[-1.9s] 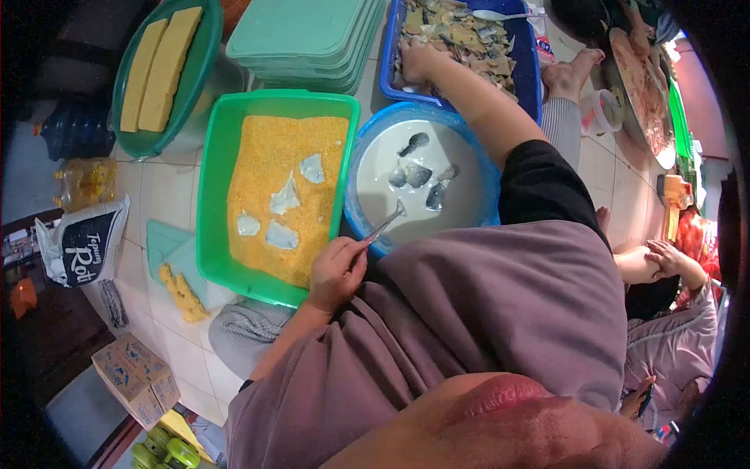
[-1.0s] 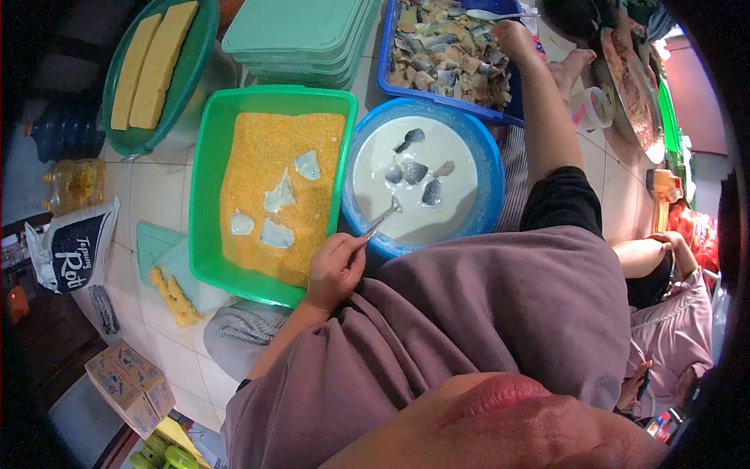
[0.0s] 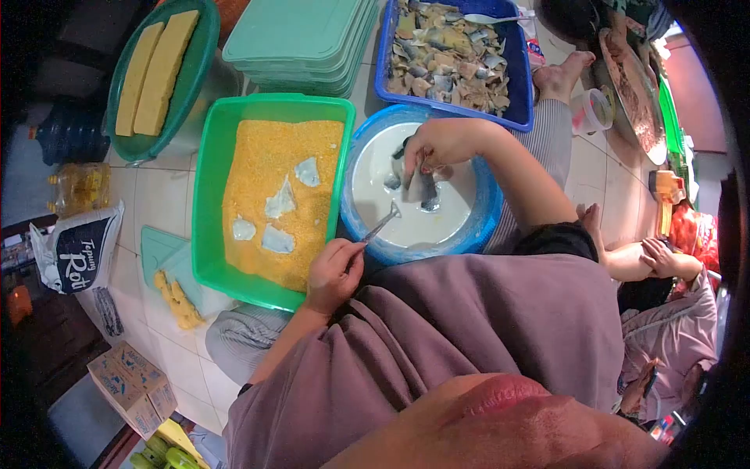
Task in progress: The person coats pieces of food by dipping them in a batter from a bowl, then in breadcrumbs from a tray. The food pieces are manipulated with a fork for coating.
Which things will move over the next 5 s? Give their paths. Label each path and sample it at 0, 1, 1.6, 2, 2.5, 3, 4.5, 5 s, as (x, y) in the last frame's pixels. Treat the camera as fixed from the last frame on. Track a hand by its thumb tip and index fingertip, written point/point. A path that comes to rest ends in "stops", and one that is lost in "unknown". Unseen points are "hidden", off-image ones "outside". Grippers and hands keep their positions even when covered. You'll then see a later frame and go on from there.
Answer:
long gray fish piece: (412, 183) (423, 195) stops
silver and beige fish piece: hidden (441, 40) (409, 184) (403, 177) stops
right hand: (428, 157)/(415, 155) (441, 50)/(447, 33) (426, 183)/(404, 169) (415, 44)/(406, 36) (425, 85)/(420, 75) (488, 54)/(488, 54) (502, 89)/(499, 88) (489, 114)/(490, 113)

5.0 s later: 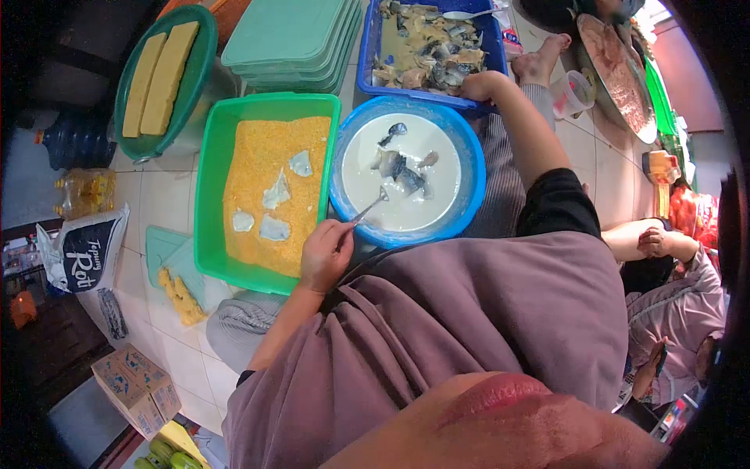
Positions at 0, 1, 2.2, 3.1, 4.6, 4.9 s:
pale fish piece: hidden (466, 90) (413, 151) (411, 124) stops
right hand: (468, 100)/(469, 100) (472, 100)/(476, 97) (431, 144)/(418, 137) (436, 45)/(437, 36) (424, 72)/(429, 56) (441, 34)/(448, 34)

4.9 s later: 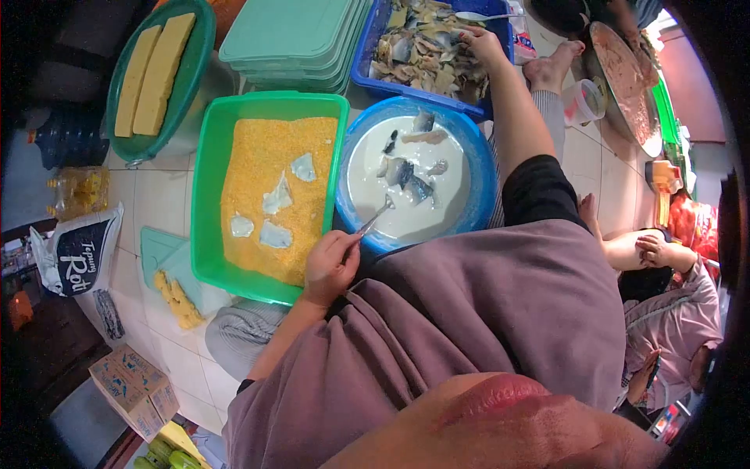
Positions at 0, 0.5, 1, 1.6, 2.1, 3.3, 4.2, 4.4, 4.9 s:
metal fork: (375, 217) (375, 218) (375, 226) (398, 217) (435, 180) (430, 196) (418, 201) (415, 196) (411, 199)
gray-brown fish piece: hidden (451, 52) (425, 136) (438, 178) hidden hidden hidden hidden hidden
left hand: (356, 245)/(358, 237) (355, 245)/(357, 237) (356, 247)/(356, 241) (390, 234)/(391, 218) (406, 281)/(404, 263) (440, 286)/(431, 268) outside outside outside
right hand: (454, 33)/(459, 34) (443, 54)/(456, 45) (430, 122)/(416, 111) (406, 216)/(396, 205) (448, 173)/(443, 163) (448, 186)/(440, 178) (426, 181)/(424, 175) (433, 180)/(426, 176) (427, 193)/(419, 188)

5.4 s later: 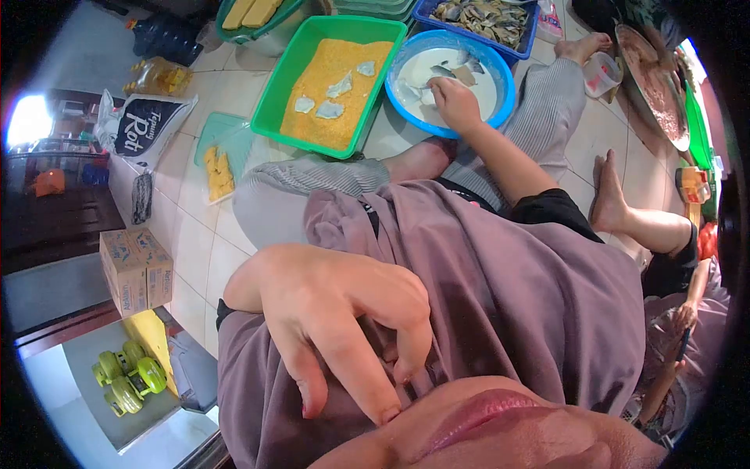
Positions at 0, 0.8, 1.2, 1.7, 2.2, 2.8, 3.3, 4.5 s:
metal fork: (427, 87) (428, 85) (442, 70) (433, 47) (347, 46) (466, 75) (464, 91) (467, 76)
battered fish slice: hidden (409, 90) (410, 67) (406, 45) (324, 77) stops
left hand: (299, 414)/(383, 420) (272, 118)/(281, 108) (261, 130)/(257, 131) (271, 131)/(265, 133) (267, 131)/(263, 137) (274, 129)/(264, 132) stops
right hand: (434, 88)/(433, 85) (444, 76)/(442, 75) (466, 66)/(458, 67) (456, 37)/(450, 39) (359, 29)/(361, 30) (477, 62)/(477, 60) (479, 76)/(473, 80) (482, 64)/(479, 66)

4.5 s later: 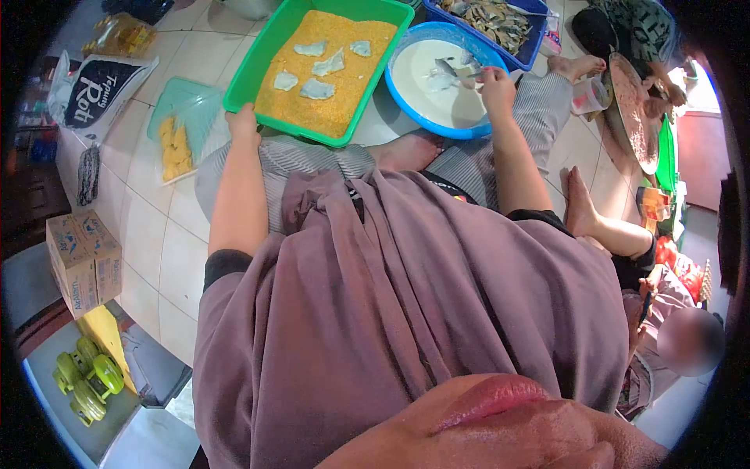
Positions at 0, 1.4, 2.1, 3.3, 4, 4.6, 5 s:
metal fork: (470, 76) (464, 68) (439, 80) (473, 67) (474, 51) (468, 36) (362, 14)
narrow battered fish slice: hidden (435, 80) (416, 87) (437, 62) (447, 43) (440, 24) (341, 30)
left hand: (251, 103)/(236, 104) (252, 102)/(237, 104) (252, 103)/(237, 104) (252, 106)/(237, 107) (242, 98)/(221, 113) (245, 96)/(226, 106) (245, 97)/(228, 104)
right hand: (490, 69)/(484, 69) (482, 63)/(481, 62) (460, 70)/(454, 71) (500, 65)/(492, 64) (502, 54)/(495, 53) (494, 40)/(487, 39) outside

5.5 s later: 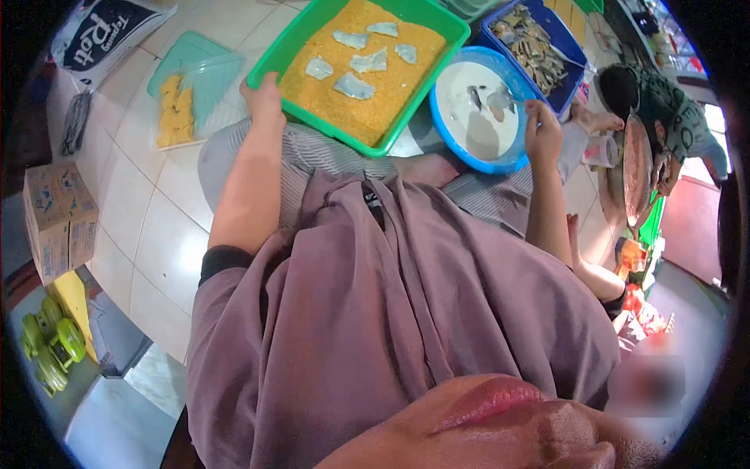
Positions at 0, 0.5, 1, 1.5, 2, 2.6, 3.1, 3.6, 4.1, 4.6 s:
metal fork: (516, 102) (513, 129) hidden hidden hidden hidden hidden hidden hidden hidden
left hand: (274, 72)/(252, 77) (275, 72)/(256, 75) (252, 67)/(262, 68) (252, 68)/(256, 75) (254, 66)/(251, 76) (253, 68)/(255, 77) (254, 72)/(263, 81) stops
right hand: (535, 107)/(531, 103) (536, 145)/(531, 133) (406, 102)/(407, 80) (370, 89)/(379, 74) (357, 82)/(360, 70) (326, 101)/(330, 91) (350, 115)/(346, 99) (386, 120)/(376, 92) (325, 103)/(339, 94) (326, 99)/(338, 96)

